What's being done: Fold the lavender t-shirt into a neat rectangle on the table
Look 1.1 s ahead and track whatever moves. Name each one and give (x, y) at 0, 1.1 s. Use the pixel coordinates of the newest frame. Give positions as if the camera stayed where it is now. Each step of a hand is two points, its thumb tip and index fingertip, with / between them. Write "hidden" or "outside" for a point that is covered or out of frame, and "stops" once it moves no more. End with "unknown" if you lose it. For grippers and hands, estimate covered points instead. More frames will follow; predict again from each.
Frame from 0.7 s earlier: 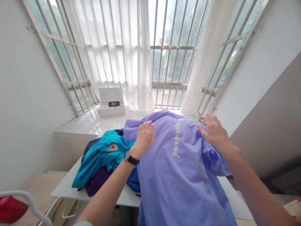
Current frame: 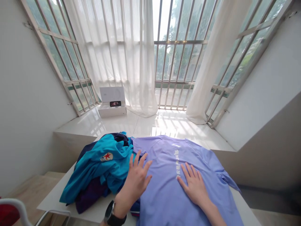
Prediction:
lavender t-shirt: (181, 185) (182, 176)
left hand: (150, 173)/(152, 161) (120, 181)/(123, 174)

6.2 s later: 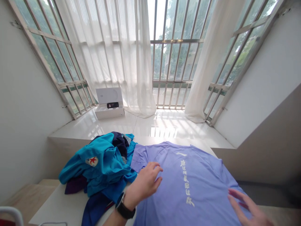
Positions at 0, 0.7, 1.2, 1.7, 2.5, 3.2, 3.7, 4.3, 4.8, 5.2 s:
lavender t-shirt: (186, 195) (184, 187) (178, 179) (179, 175) (179, 173) (180, 175) (181, 178) (181, 184) stops
left hand: (161, 177)/(164, 171) (170, 153)/(165, 144) (160, 149)/(155, 141) (165, 152)/(163, 144) (142, 134)/(140, 137) (158, 147)/(157, 141) (160, 152)/(155, 143) (169, 151)/(165, 143) (167, 155)/(163, 145) (167, 154)/(165, 147)
right hand: (226, 196)/(226, 188) (181, 154)/(186, 146) (171, 147)/(176, 140) (177, 146)/(179, 141) unknown

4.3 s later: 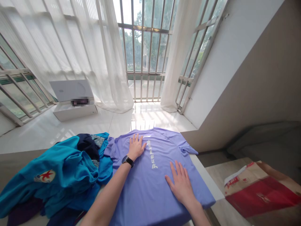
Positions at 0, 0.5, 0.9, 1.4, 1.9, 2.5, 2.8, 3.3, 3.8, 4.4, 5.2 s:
right hand: (166, 176)/(170, 163) (164, 187)/(169, 173) (175, 137)/(178, 135) (173, 139)/(177, 133) unknown

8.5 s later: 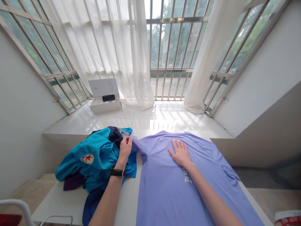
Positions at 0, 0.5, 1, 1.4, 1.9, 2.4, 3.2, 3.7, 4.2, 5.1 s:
lavender t-shirt: (184, 180) (184, 177) (183, 179) (184, 179) (184, 172) (186, 179) (187, 177) (187, 171) stops
left hand: (132, 136)/(132, 139) (138, 138)/(141, 136) (136, 146)/(133, 131) (135, 152)/(135, 133) (136, 148)/(134, 130) (156, 147)/(157, 136) (153, 137)/(155, 134) (154, 138)/(154, 138) (152, 133)/(152, 134) (152, 134)/(151, 134)

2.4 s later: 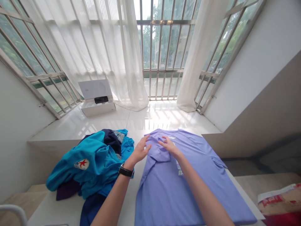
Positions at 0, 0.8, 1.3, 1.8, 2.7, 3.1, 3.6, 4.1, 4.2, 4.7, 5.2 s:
lavender t-shirt: (181, 175) (182, 173) (183, 167) (181, 169) (182, 169) (181, 167) (182, 162) (182, 164) (182, 164) (183, 172) (186, 179)
left hand: (152, 146)/(153, 136) (149, 137)/(150, 133) (150, 137)/(150, 137) (148, 133)/(148, 134) (147, 134)/(147, 133) (165, 144)/(162, 135) (165, 142)/(161, 135) (160, 141)/(156, 133) (160, 141)/(157, 133) (160, 138)/(160, 136) (153, 162)/(154, 153)
right hand: (158, 140)/(161, 137) (161, 137)/(162, 135) (163, 135)/(163, 133) (164, 138)/(165, 133) (165, 140)/(165, 137) (163, 133)/(161, 132) (159, 131)/(157, 130) (156, 133)/(156, 129) (158, 130)/(158, 127) (165, 158)/(162, 154) (163, 191)/(160, 184)

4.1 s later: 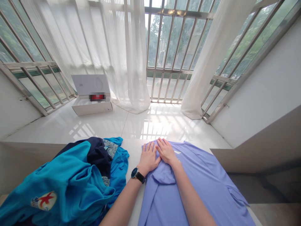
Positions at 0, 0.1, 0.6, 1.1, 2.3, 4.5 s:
lavender t-shirt: (189, 193) (189, 194) (191, 209) outside outside (193, 214)
left hand: (161, 156)/(157, 145) (161, 156)/(157, 145) (162, 154)/(162, 150) (152, 195)/(154, 180) outside (165, 164)/(164, 155)
right hand: (157, 146)/(157, 139) (160, 142)/(159, 137) (170, 193)/(165, 184) outside outside unknown

